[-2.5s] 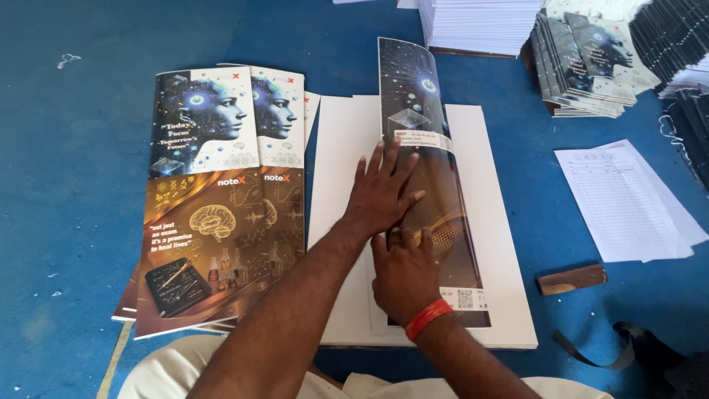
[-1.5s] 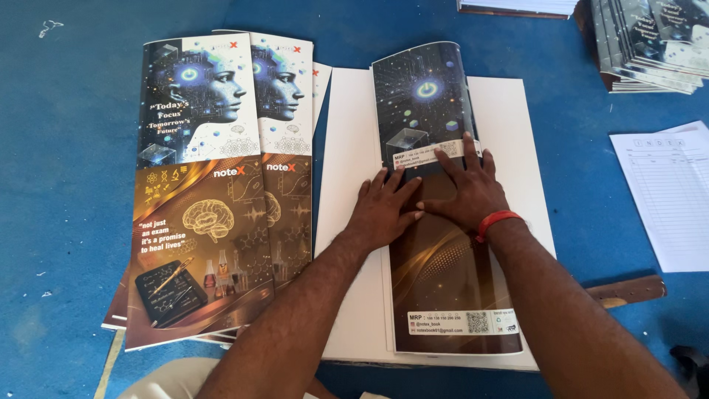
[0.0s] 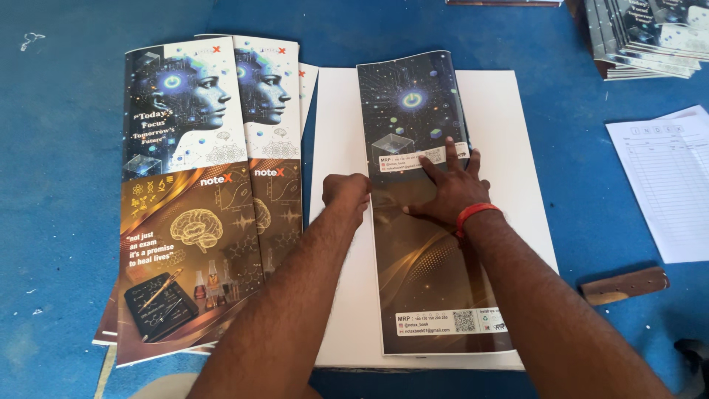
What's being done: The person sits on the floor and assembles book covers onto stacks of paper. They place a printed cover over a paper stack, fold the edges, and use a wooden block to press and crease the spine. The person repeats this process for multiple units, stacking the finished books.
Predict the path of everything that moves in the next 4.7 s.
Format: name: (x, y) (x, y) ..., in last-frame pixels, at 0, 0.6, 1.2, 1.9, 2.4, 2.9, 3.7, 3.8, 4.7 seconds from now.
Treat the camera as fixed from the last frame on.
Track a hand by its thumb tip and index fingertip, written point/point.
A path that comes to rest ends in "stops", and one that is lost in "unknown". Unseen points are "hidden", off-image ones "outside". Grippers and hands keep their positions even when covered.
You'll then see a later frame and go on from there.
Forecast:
brown wooden block: (624, 286) (624, 286) (624, 286) (604, 274) (498, 172) (454, 174) (474, 200) (474, 208) (497, 256)
left hand: (367, 186)/(364, 187) (395, 205)/(399, 182) (394, 211)/(395, 181) (392, 211)/(408, 180) stops
right hand: (406, 216)/(422, 158) (407, 214)/(422, 158) (479, 219)/(478, 179) (620, 286)/(619, 268) (510, 178)/(497, 165) (465, 179)/(457, 169) (500, 206)/(477, 192) (503, 212)/(480, 199) (531, 263)/(505, 251)

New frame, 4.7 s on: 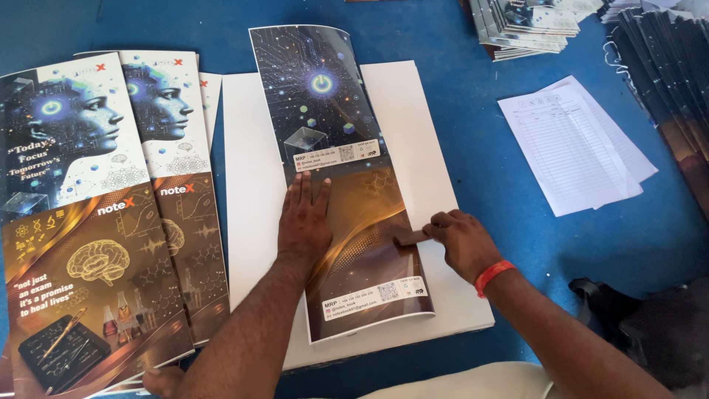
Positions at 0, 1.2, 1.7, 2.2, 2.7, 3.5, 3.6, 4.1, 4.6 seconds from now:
printed notebook cover: (343, 186) (346, 190) (330, 215) (320, 222) stops
brown wooden block: (421, 236) (449, 324) (444, 303) (385, 252) (397, 242) (397, 192) (396, 182) (398, 154) (399, 136)
left hand: (318, 211)/(325, 178) (321, 211)/(328, 180) (306, 233)/(315, 209) (310, 238)/(304, 208) stops
right hand: (450, 238)/(428, 230) (474, 315)/(454, 313) (479, 301)/(437, 291) (392, 256)/(387, 232) (368, 282)/(378, 241) (373, 231)/(376, 199) (373, 219)/(374, 188) (380, 190)/(375, 161) (388, 171)/(377, 141)

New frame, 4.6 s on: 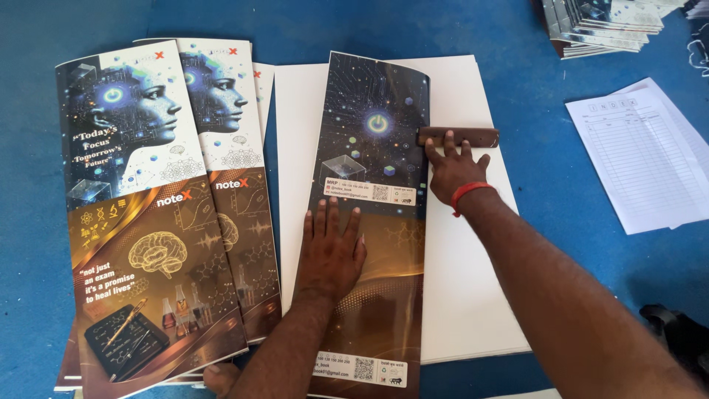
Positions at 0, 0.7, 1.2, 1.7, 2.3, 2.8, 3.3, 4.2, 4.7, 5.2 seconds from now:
printed notebook cover: (369, 219) (371, 219) (368, 219) (367, 219) (369, 220) (368, 224) (380, 220) (403, 233) (386, 232) (378, 226)
brown wooden block: (458, 137) (460, 113) (461, 96) (473, 96) (537, 169) (576, 239) (584, 270) stops
left hand: (362, 239)/(354, 207) (362, 238)/(354, 206) (361, 238)/(353, 205) (357, 240)/(351, 206) (362, 236)/(355, 204) (379, 273)/(365, 239) (421, 346)/(397, 297) (378, 347)/(435, 331) (348, 310)/(351, 304) (338, 299)/(342, 296)
right hand: (439, 172)/(429, 140) (441, 146)/(430, 116) (443, 127)/(433, 95) (460, 116)/(453, 87) (535, 187)/(534, 153) (562, 263)/(565, 232) (429, 310)/(434, 301) (447, 311)/(460, 279) (445, 299)/(452, 294) (437, 313)/(438, 294)

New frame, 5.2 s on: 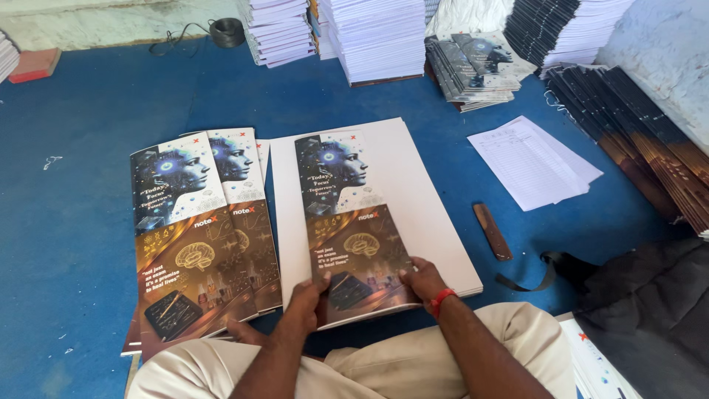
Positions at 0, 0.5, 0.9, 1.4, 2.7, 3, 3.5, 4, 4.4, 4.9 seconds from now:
printed notebook cover: (350, 222) (373, 210) (375, 206) (367, 205) (244, 213) (222, 221) (197, 231) stops
left hand: (329, 274)/(332, 275) (325, 289)/(330, 295) (332, 290)/(337, 298) (328, 287)/(334, 293) (311, 282)/(335, 294) (314, 285)/(333, 295) (335, 293)/(343, 297) (344, 296)/(340, 291) (365, 310)/(337, 277) (364, 311)/(337, 277)
right hand: (399, 273)/(399, 263) (404, 277)/(404, 274) (418, 264)/(425, 239) (410, 272)/(421, 247) (290, 268)/(294, 244) (265, 279)/(275, 250) (291, 276)/(287, 264) (449, 273)/(453, 252) (461, 263)/(469, 251) (457, 258)/(469, 238)

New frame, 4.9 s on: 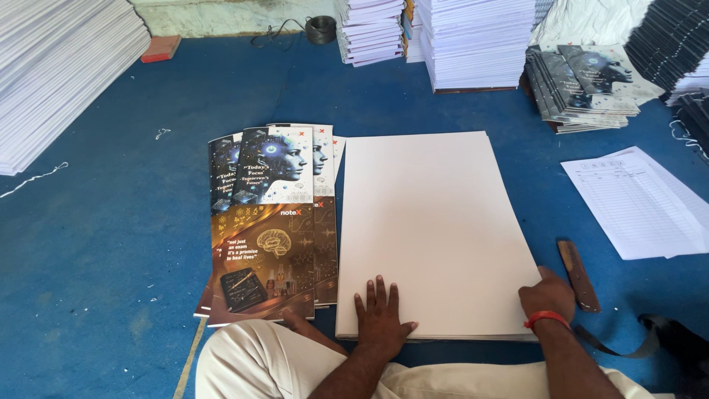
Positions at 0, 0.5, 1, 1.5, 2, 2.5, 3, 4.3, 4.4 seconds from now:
printed notebook cover with white inside: (432, 225) (434, 225) (433, 226) (437, 225) (451, 219) (457, 229) (477, 231) (457, 228) (455, 224)
left hand: (416, 324)/(392, 284) (414, 323)/(391, 283) (414, 323)/(391, 283) (411, 314)/(391, 282) (400, 301)/(382, 279) (396, 300)/(378, 281) (395, 301)/(376, 279) (385, 303)/(355, 281) (386, 301)/(356, 279)
right hand: (524, 289)/(541, 270) (527, 282)/(546, 274) (527, 287)/(542, 272) (537, 272)/(556, 257) (573, 264)/(589, 250) (580, 287)/(599, 277) (594, 292)/(614, 282) (590, 249)/(600, 232) (586, 248)/(599, 228)

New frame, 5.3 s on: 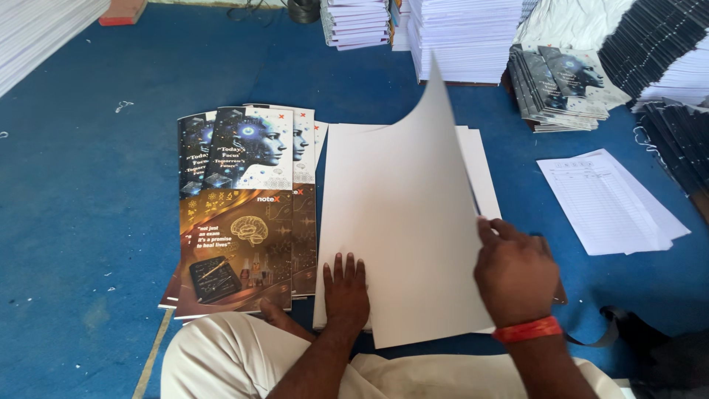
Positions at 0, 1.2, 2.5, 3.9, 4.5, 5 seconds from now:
printed notebook cover with white inside: (404, 222) (415, 192) (398, 207) (397, 208) (389, 209) (389, 211)
left hand: (365, 285)/(358, 259) (399, 220)/(393, 194) (367, 208)/(360, 211) (366, 208)/(361, 210) (346, 204)/(338, 199) (370, 216)/(368, 204)
right hand: (493, 245)/(482, 222) (396, 270)/(392, 260) (379, 207)/(383, 172) (378, 207)/(382, 173) (383, 219)/(383, 181) (381, 218)/(382, 180)

